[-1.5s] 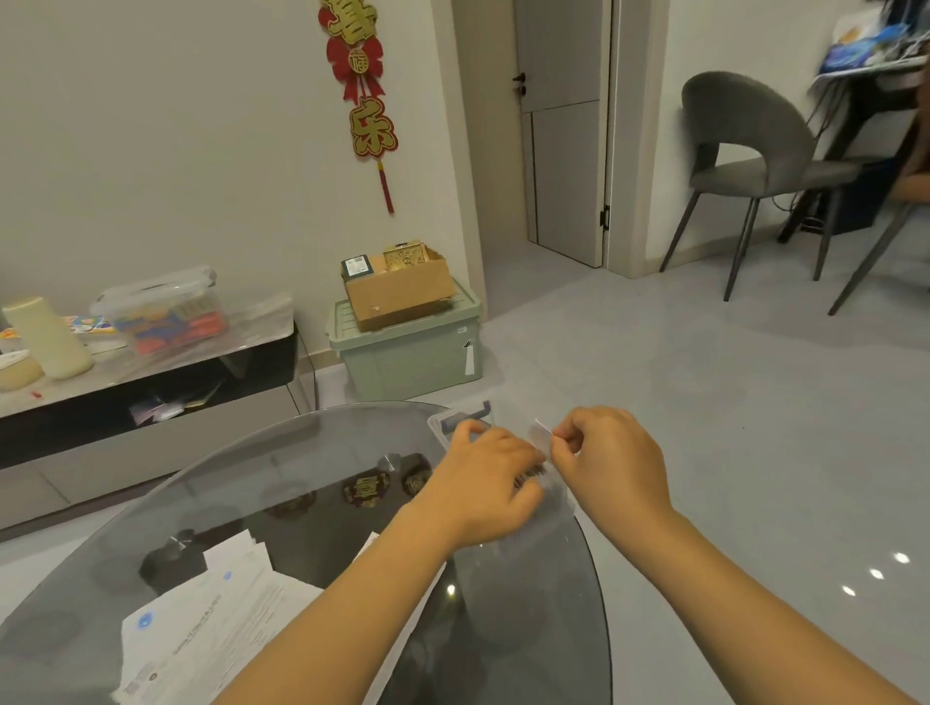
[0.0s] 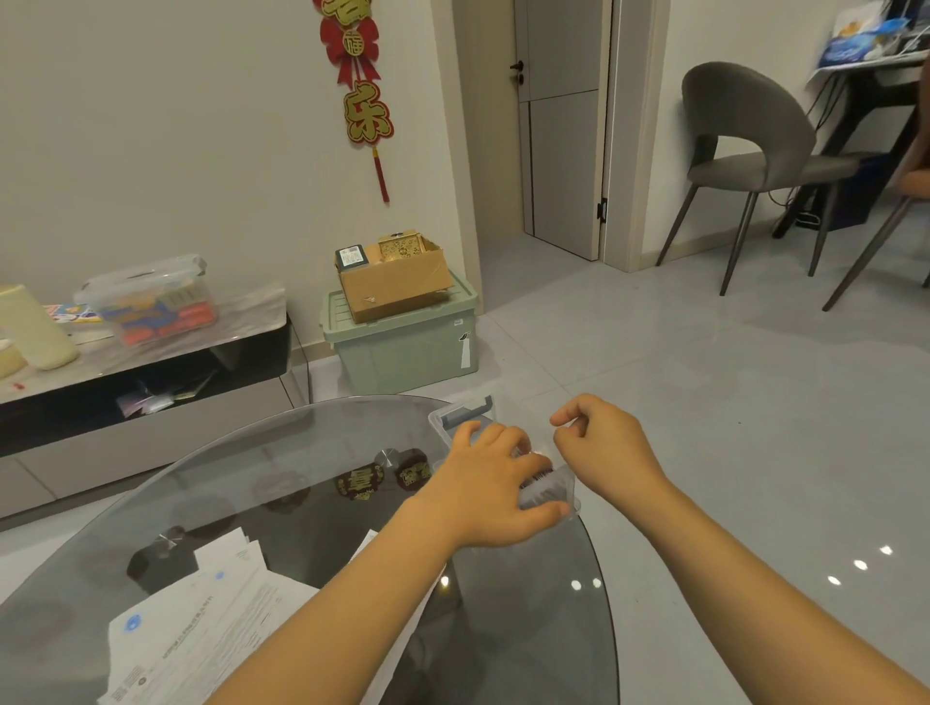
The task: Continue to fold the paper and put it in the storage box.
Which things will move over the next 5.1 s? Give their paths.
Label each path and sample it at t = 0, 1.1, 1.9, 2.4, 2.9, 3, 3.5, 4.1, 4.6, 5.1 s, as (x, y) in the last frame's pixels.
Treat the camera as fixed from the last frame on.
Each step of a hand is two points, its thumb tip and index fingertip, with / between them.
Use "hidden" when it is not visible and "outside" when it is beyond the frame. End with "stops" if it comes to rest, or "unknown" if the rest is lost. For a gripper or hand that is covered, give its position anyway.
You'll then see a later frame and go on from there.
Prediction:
small white printed leaflet: (407, 618) (378, 612) (393, 623) (404, 653) (416, 647) (420, 652) (438, 682) (433, 671) stops
left hand: (566, 503)/(555, 463) (389, 700)/(381, 612) outside/(382, 643) (376, 668)/(361, 654) (391, 666)/(375, 565) (387, 660)/(385, 582) outside (413, 671)/(426, 644) outside/(447, 674) outside/(450, 681)
right hand: (566, 425)/(554, 415) (440, 615)/(413, 592) (409, 689)/(395, 656) (431, 656)/(433, 639) (459, 625)/(414, 601) (461, 641)/(430, 651) (445, 666)/(420, 668) (456, 680)/(432, 660) outside/(443, 673) (451, 682)/(454, 680)

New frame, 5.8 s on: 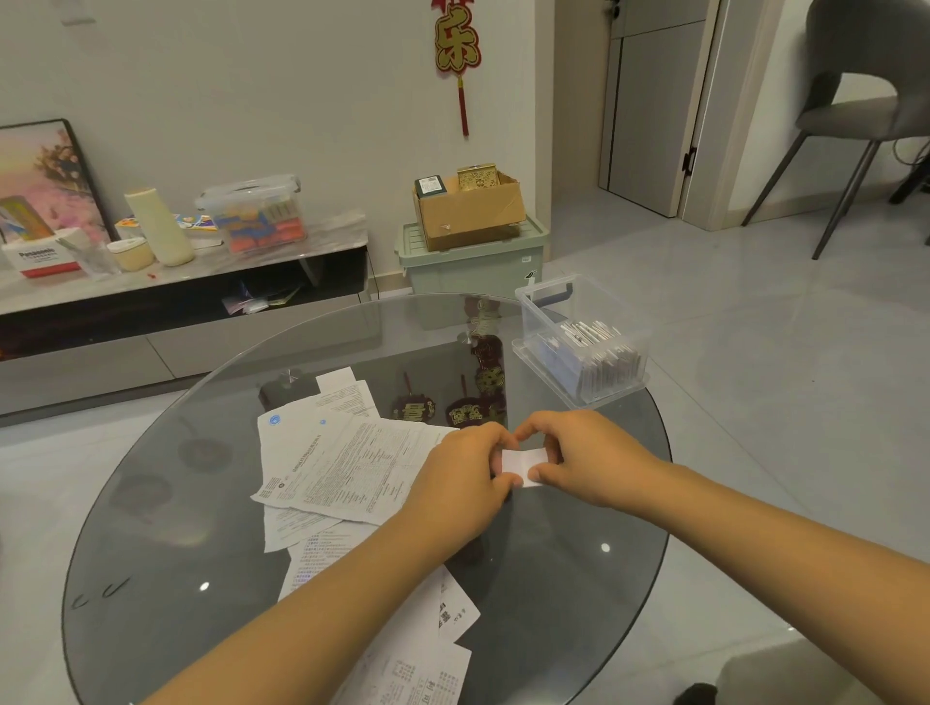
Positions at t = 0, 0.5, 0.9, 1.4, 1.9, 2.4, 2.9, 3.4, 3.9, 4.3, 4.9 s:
small white printed leaflet: (523, 465) (528, 466) (528, 431) (563, 344) (623, 293) (619, 309) hidden hidden hidden hidden hidden
left hand: (522, 467)/(520, 437) (526, 456)/(525, 458) (514, 407)/(523, 413) (550, 329)/(556, 325) (636, 324)/(624, 343) (632, 332)/(619, 349) (621, 337)/(619, 332) (621, 345)/(622, 326) (625, 352)/(627, 324) (586, 366)/(584, 303) (445, 498)/(443, 443)
right hand: (521, 464)/(505, 428) (520, 472)/(516, 453) (531, 417)/(542, 442) (572, 341)/(576, 348) (642, 287)/(639, 289) (636, 301)/(632, 307) (628, 313)/(620, 323) (662, 314)/(641, 308) (659, 320)/(633, 302) (623, 324)/(592, 293) (488, 460)/(461, 448)

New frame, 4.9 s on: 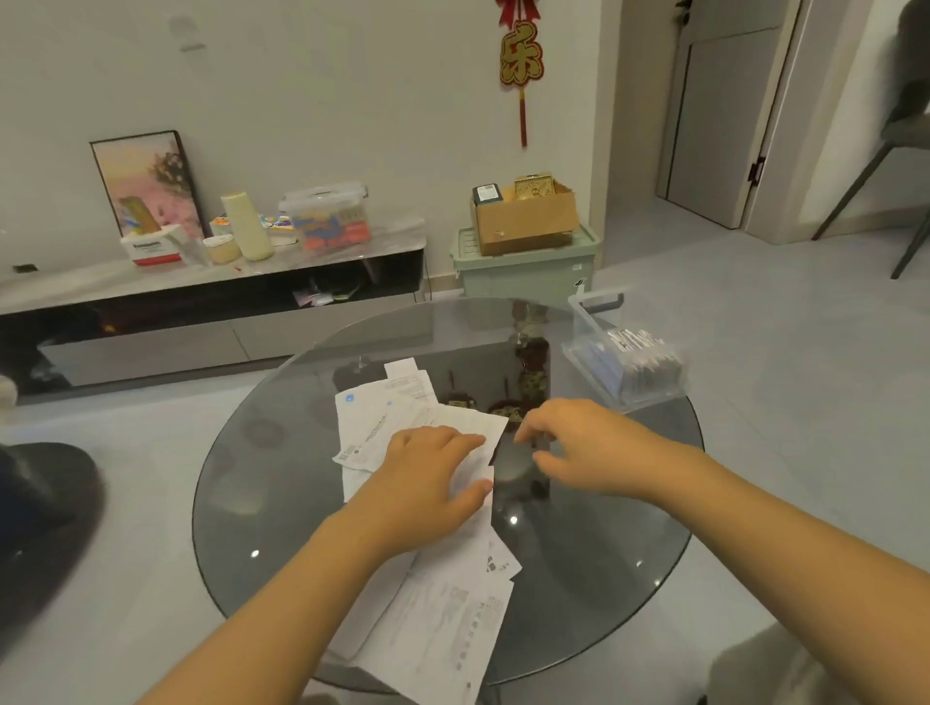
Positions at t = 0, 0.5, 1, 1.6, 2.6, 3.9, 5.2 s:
small white printed slip: (448, 622) (455, 612) (468, 530) (492, 521) (461, 459) (465, 476) (463, 505)
white printed leaflet with small blue dot: (421, 429) (421, 429) (435, 431) (433, 425) (462, 394) stops
long white sheet with Dr.Yes logo: (371, 611) (356, 621) (415, 581) (427, 571) stops
left hand: (492, 474)/(491, 429) (446, 597)/(455, 475) (448, 480)/(423, 418) (427, 459)/(434, 468) (448, 476)/(451, 460) (446, 474)/(440, 430) (474, 522)/(466, 502)
right hand: (530, 446)/(507, 435) (460, 570)/(450, 508) (460, 518)/(471, 486) (512, 507)/(493, 498) (480, 408)/(474, 435) (475, 458)/(466, 421) (467, 487)/(466, 499)

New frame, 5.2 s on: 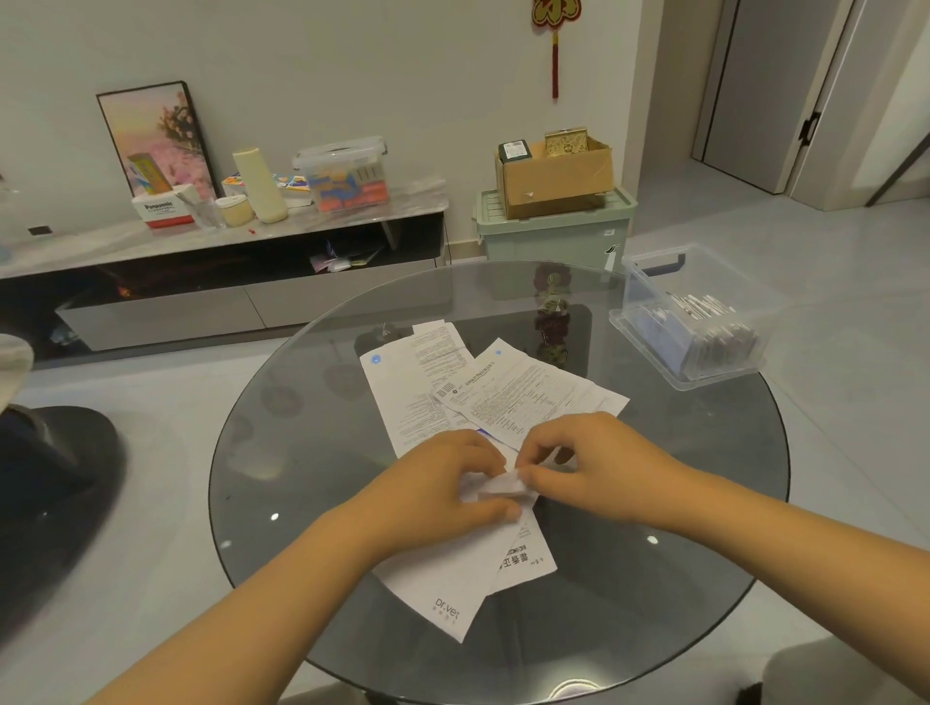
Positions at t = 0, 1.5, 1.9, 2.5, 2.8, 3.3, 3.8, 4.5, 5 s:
small white printed slip: (506, 484) (533, 408) (604, 312) (754, 272) (743, 290) (738, 284) (733, 294) hidden hidden
left hand: (525, 506)/(513, 482) (531, 360)/(547, 373) (594, 274)/(614, 278) (753, 294)/(742, 313) (766, 306)/(741, 320) (751, 309)/(705, 335) (756, 315)/(730, 322) (782, 321)/(753, 310) (735, 324)/(706, 295)
right hand: (518, 467)/(517, 480) (544, 389)/(551, 401) (619, 296)/(616, 304) (776, 255)/(769, 268) (763, 271)/(761, 281) (758, 279)/(758, 290) (751, 273)/(743, 275) (795, 274)/(766, 266) (773, 275)/(742, 257)

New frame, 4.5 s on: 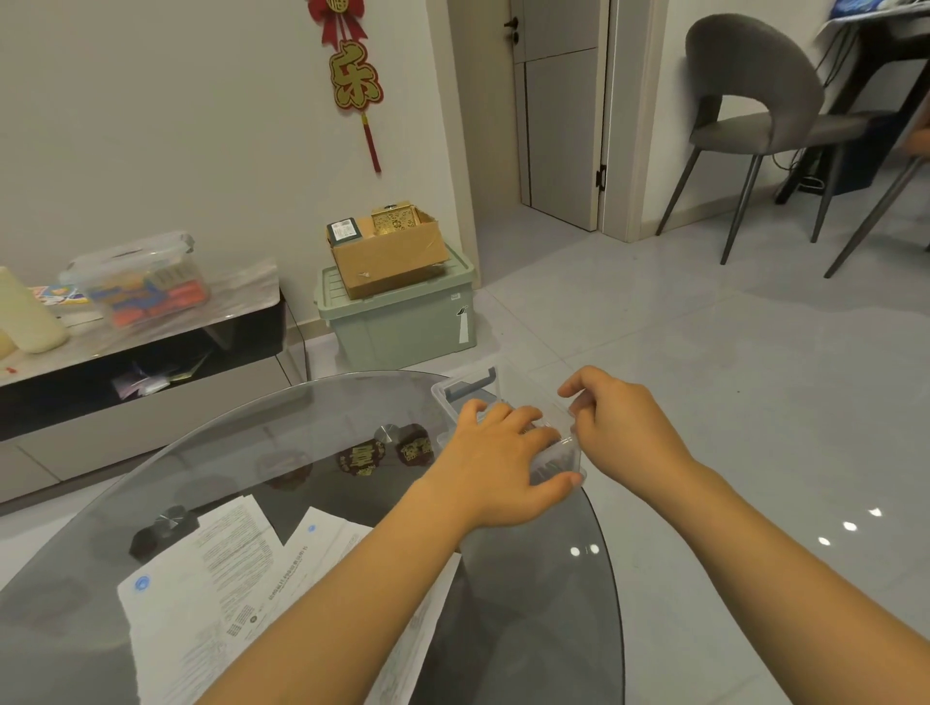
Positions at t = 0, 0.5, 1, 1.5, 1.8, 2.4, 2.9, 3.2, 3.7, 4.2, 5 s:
white printed leaflet with small blue dot: (312, 564) (312, 564) (344, 587) (364, 577) (367, 611) (395, 676) (387, 685) (380, 660) (387, 630) (410, 679) (402, 688)
left hand: (578, 471)/(563, 429) (520, 526)/(504, 453) outside/(397, 596) (381, 663)/(395, 628) (331, 685)/(342, 694) outside/(324, 606) outside/(377, 695) (332, 681)/(351, 643) (352, 656)/(335, 578) (385, 685)/(383, 649) outside
right hand: (586, 397)/(562, 387) (559, 423)/(529, 402) (415, 576)/(385, 561) (425, 668)/(400, 619) (389, 661)/(393, 663) (396, 667)/(354, 603) outside/(376, 702) (398, 667)/(392, 667) (407, 619)/(401, 610) outside/(402, 661) outside

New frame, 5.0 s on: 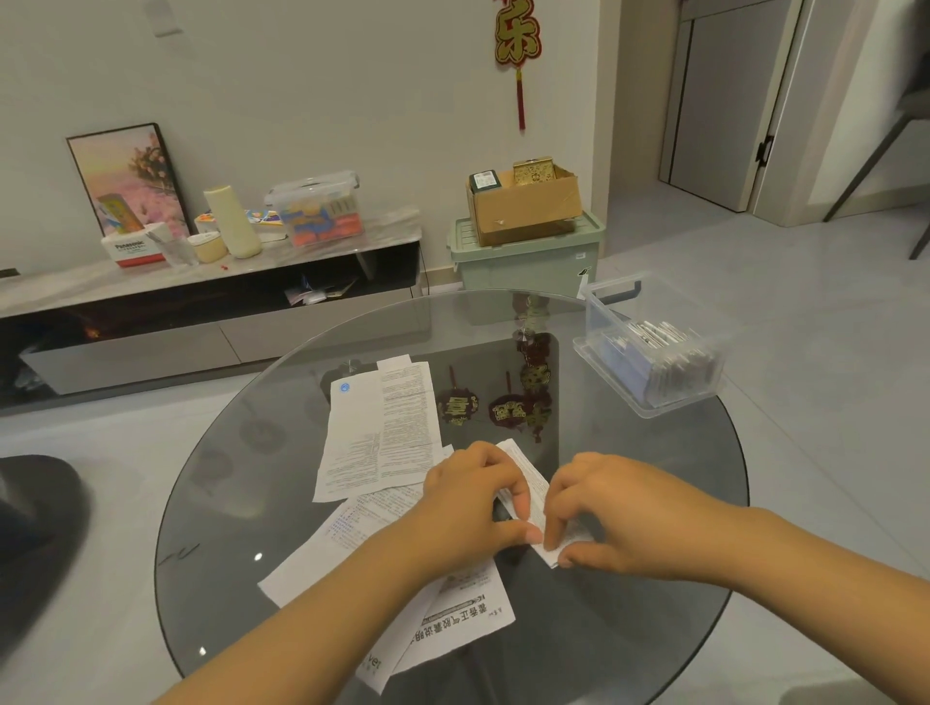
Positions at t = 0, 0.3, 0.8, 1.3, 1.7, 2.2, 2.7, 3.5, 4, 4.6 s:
white printed leaflet with small blue dot: (533, 501) (528, 495) (519, 466) (504, 466) (511, 462) (549, 366) (675, 283) (698, 303) (690, 311) hidden
left hand: (547, 524)/(534, 509) (527, 541)/(530, 510) (518, 475)/(519, 461) (509, 486)/(480, 417) (496, 451)/(497, 409) (514, 356)/(519, 347) (638, 271)/(650, 259) (699, 324)/(694, 346) (692, 327)/(688, 346) (693, 326)/(705, 319)
right hand: (542, 554)/(525, 533) (544, 529)/(535, 533) (510, 456)/(508, 449) (504, 471)/(512, 424) (512, 474)/(523, 453) (564, 373)/(564, 380) (699, 288)/(687, 298) (706, 302)/(698, 292) (703, 308)/(694, 301) (740, 310)/(717, 314)

